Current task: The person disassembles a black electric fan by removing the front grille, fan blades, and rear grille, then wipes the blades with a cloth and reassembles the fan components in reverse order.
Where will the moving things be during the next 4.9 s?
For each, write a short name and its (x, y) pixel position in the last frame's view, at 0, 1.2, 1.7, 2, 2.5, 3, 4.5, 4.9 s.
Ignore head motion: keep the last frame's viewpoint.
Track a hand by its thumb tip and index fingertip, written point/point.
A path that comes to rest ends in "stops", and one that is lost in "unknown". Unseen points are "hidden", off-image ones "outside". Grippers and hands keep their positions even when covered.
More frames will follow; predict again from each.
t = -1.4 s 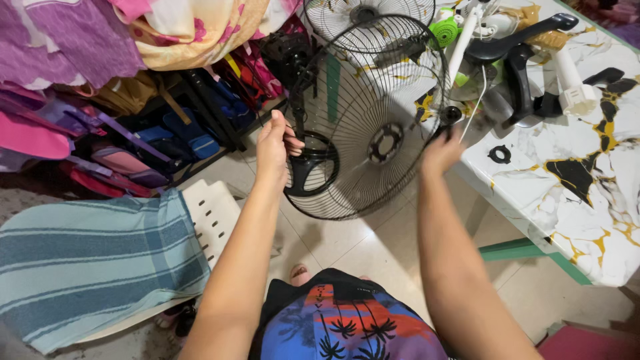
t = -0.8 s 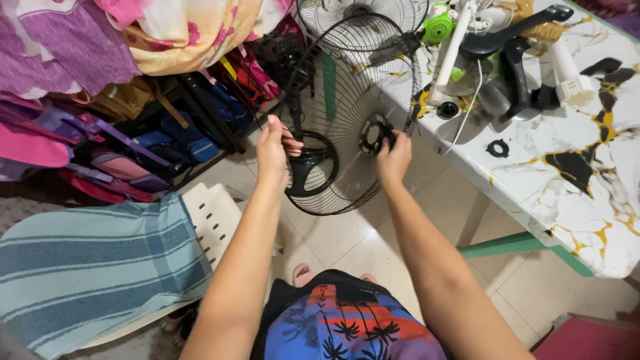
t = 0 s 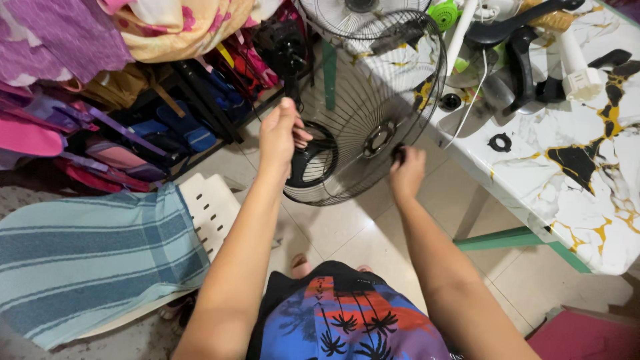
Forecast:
black wire rear fan grille: (362, 112) (360, 154) (350, 159) (366, 139) (347, 95) (371, 120) (335, 172) (334, 120)
black wiping cloth: (399, 155) (337, 134) (371, 101) (441, 126) (360, 163) (364, 146) (547, 147) (547, 147)
left hand: (285, 101)/(297, 124) (324, 126)/(331, 147) (326, 127)/(326, 151) (288, 115)/(298, 138) (258, 112)/(279, 128) (301, 113)/(312, 131) (325, 137)/(330, 143) (314, 95)/(308, 82)
right hand: (398, 159)/(402, 151) (357, 131)/(354, 119) (387, 122)/(386, 107) (437, 123)/(445, 123) (358, 169)/(363, 161) (355, 154)/(366, 149) (336, 181)/(347, 144) (361, 80)/(346, 71)

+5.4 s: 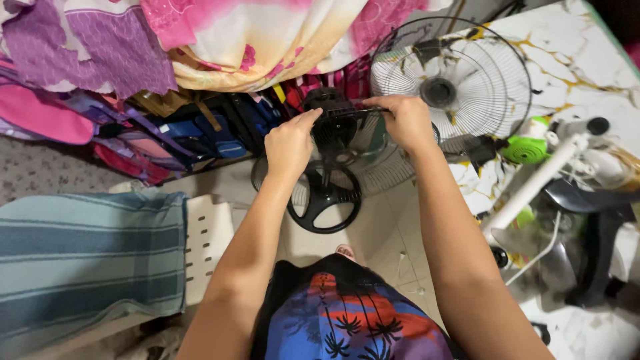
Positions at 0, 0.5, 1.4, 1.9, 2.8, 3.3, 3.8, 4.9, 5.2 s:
black wire rear fan grille: (346, 152) (334, 118) (325, 115) (322, 118) (311, 121) (314, 124) (318, 137) (314, 125) (316, 124)
left hand: (305, 127)/(319, 109) (297, 86)/(310, 66) (291, 60)/(305, 42) (293, 60)/(303, 44) (261, 73)/(278, 53) (266, 71)/(285, 56) (269, 98)/(290, 79) (263, 74)/(282, 57) (267, 73)/(280, 51)
right hand: (384, 113)/(367, 99) (375, 84)/(378, 62) (319, 137)/(311, 149) (321, 143)/(322, 143) (317, 147)/(327, 144) (321, 150)/(314, 151) (327, 149)/(318, 153) (317, 147)/(326, 138) (313, 152)/(331, 140)

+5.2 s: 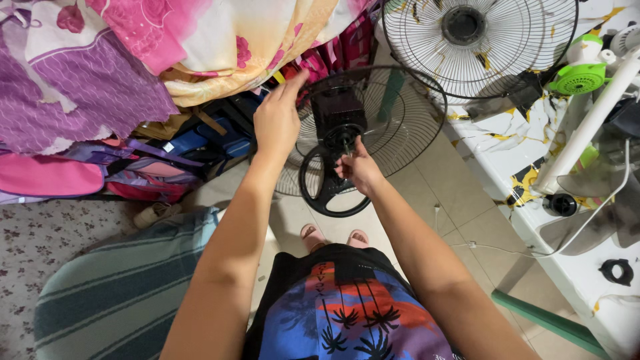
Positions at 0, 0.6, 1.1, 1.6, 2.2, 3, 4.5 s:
left hand: (295, 101)/(306, 74) (341, 134)/(342, 147) (342, 132)/(348, 141) (337, 132)/(348, 137) (339, 134)/(346, 137) (350, 146)/(353, 145) (331, 135)/(345, 144)
right hand: (346, 157)/(359, 137) (345, 154)/(359, 135) (352, 157)/(354, 142) (359, 140)/(367, 137) (394, 90)/(404, 56) (430, 109)/(434, 98) (406, 79)/(416, 78)

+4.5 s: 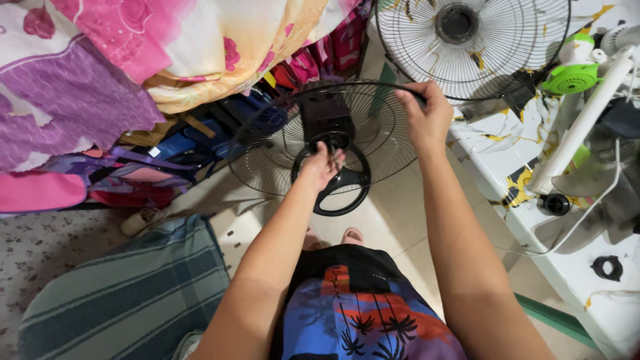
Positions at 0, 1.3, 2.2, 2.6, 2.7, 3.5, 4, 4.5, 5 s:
black wire rear fan grille: (333, 140) (324, 140) (334, 157) (333, 192) (331, 162) (331, 178) (323, 168) (330, 166) (339, 152)
black fan stand with motor: (329, 142) (329, 142) (329, 142) (326, 161) (325, 142) (321, 149) (316, 147) (319, 146) (329, 144)
left hand: (323, 141)/(338, 149) (330, 149)/(335, 154) (331, 153)/(336, 154) (330, 175)/(334, 175) (333, 159)/(340, 162) (332, 172)/(332, 172) (322, 159)/(326, 166) (325, 156)/(328, 163) (333, 148)/(338, 152)
right hand: (399, 91)/(409, 89) (400, 91)/(418, 82) (335, 169)/(331, 184) (326, 186)/(327, 177) (334, 171)/(335, 163) (327, 178)/(326, 181) (324, 181)/(323, 190) (330, 179)/(330, 189) (341, 168)/(344, 169)

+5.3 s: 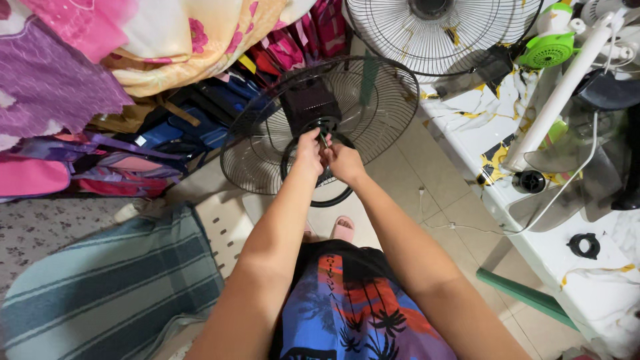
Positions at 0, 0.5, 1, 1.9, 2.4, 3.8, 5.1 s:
black wire rear fan grille: (320, 126) (319, 125) (329, 121) (386, 134) stops
black wiping cloth: hidden hidden hidden outside outside (615, 243) outside
black plastic locking ring: (584, 245) (584, 245) (584, 245) (584, 245) (584, 245) hidden (583, 230)
black fan stand with motor: (316, 128) (333, 135) stops
left hand: (317, 129)/(327, 135) (310, 132)/(325, 135) (322, 134)/(332, 137) (435, 193)/(440, 188) (527, 234)/(528, 231) (572, 226)/(565, 225) (558, 215)/(566, 224)
right hand: (327, 152)/(329, 153) (327, 149)/(330, 149) (336, 145)/(341, 142) (462, 196)/(474, 187) (563, 248)/(584, 250) (591, 246)/(604, 229) outside

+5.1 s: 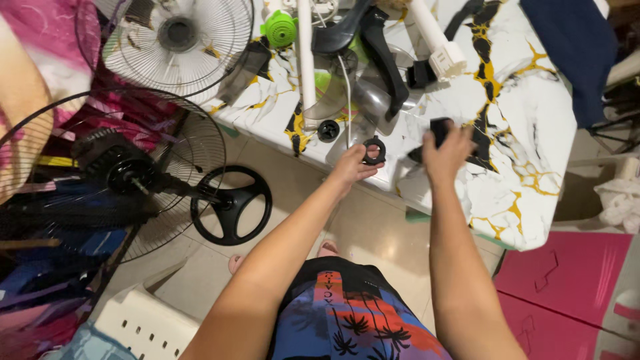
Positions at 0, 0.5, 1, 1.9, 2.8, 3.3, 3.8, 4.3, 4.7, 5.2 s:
black wire rear fan grille: (118, 175) (118, 175) (118, 175) (144, 171) outside (12, 204) (12, 208) (1, 214) (9, 211) (71, 188)
black wiping cloth: (439, 134) (459, 147) (459, 147) hidden hidden hidden hidden hidden hidden hidden
black plastic locking ring: (373, 151) (269, 160) (160, 195) (142, 184) (147, 178) (156, 174) (153, 176) (145, 179) stops
left hand: (361, 147)/(373, 150) (270, 154)/(280, 151) (171, 186)/(201, 181) (190, 193)/(204, 188) (82, 132)/(70, 95) (94, 140)/(85, 103) (88, 135)/(78, 102) (84, 151)/(68, 111) (83, 143)/(67, 103) (119, 102)/(116, 69)
right hand: (423, 135)/(447, 121) (276, 171)/(280, 137) (196, 199)/(199, 168) (180, 187)/(189, 162) (178, 181)/(193, 156) (179, 172)/(201, 154) (173, 177)/(201, 170) (169, 176)/(190, 160) (173, 184)/(189, 161) (172, 185)/(189, 164)

